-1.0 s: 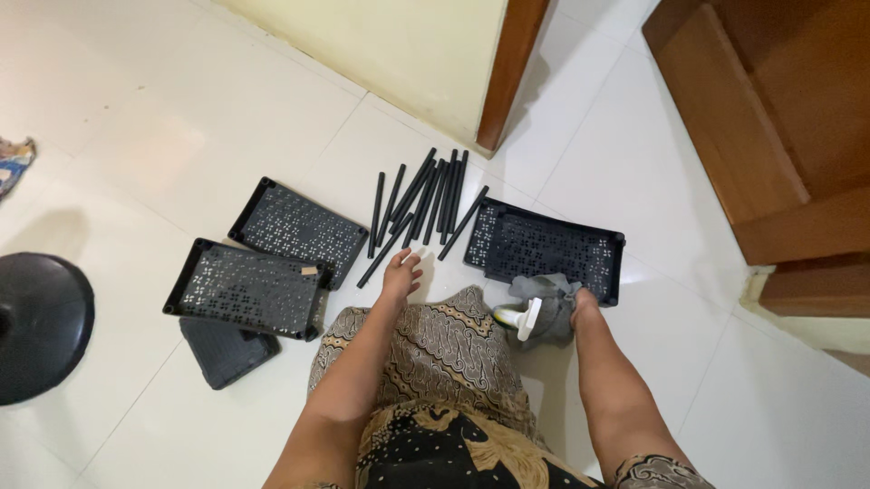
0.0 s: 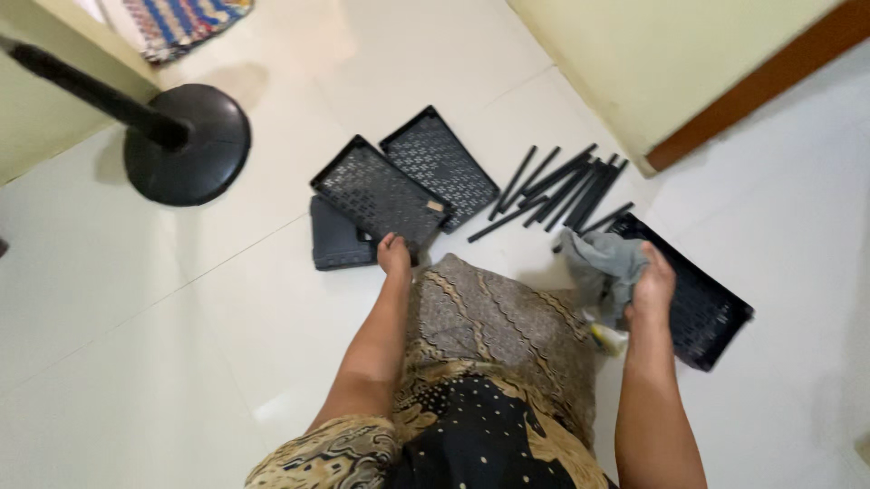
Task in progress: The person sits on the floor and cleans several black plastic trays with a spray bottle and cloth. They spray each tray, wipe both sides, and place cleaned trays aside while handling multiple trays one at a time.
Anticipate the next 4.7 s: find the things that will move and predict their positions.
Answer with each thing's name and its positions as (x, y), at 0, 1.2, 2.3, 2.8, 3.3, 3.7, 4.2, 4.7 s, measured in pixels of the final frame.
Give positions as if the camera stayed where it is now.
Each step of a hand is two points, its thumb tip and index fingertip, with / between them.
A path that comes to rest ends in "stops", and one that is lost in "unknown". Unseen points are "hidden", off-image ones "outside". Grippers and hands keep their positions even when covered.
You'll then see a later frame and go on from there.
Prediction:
gray cloth: (602, 272) (514, 273) stops
spray bottle with white trigger: (605, 337) hidden (618, 340) (600, 302) (541, 302) (559, 302) (597, 303) (570, 349)
black perforated plastic tray: (440, 166) (441, 171) (476, 205) (521, 231) (487, 238) (526, 232) (514, 197) (513, 166)
left hand: (400, 230)/(388, 225) (471, 236)/(478, 222) (481, 232)/(474, 208) (478, 262)/(473, 240) (459, 325)/(471, 318) (481, 352)/(484, 329) (469, 246)/(460, 218) (471, 218)/(466, 196)
right hand: (646, 243)/(635, 238) (595, 252)/(597, 239) (617, 343)/(648, 326) (629, 319)/(645, 268) (546, 283)/(551, 266) (546, 285)/(557, 259) (579, 293)/(597, 271) (541, 329)/(552, 322)

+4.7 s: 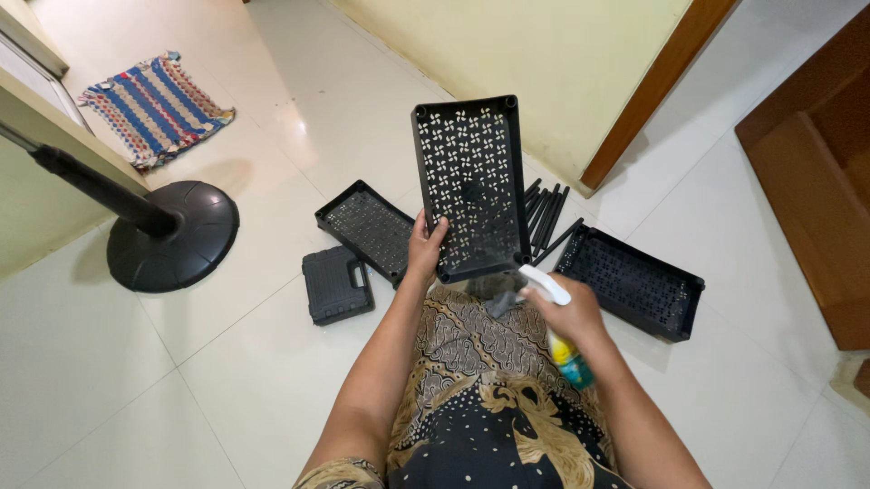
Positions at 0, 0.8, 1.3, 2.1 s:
spray bottle with white trigger: (560, 333) (546, 326) (625, 311) (593, 304)
black perforated plastic tray: (472, 187) (498, 193) (477, 194) (459, 208)
left hand: (446, 220)/(438, 205) (468, 219)/(461, 206) (464, 218)/(451, 211) (448, 234)/(433, 228)
right hand: (525, 292)/(533, 288) (512, 297)/(521, 290) (623, 290)/(643, 280) (597, 283)/(611, 270)

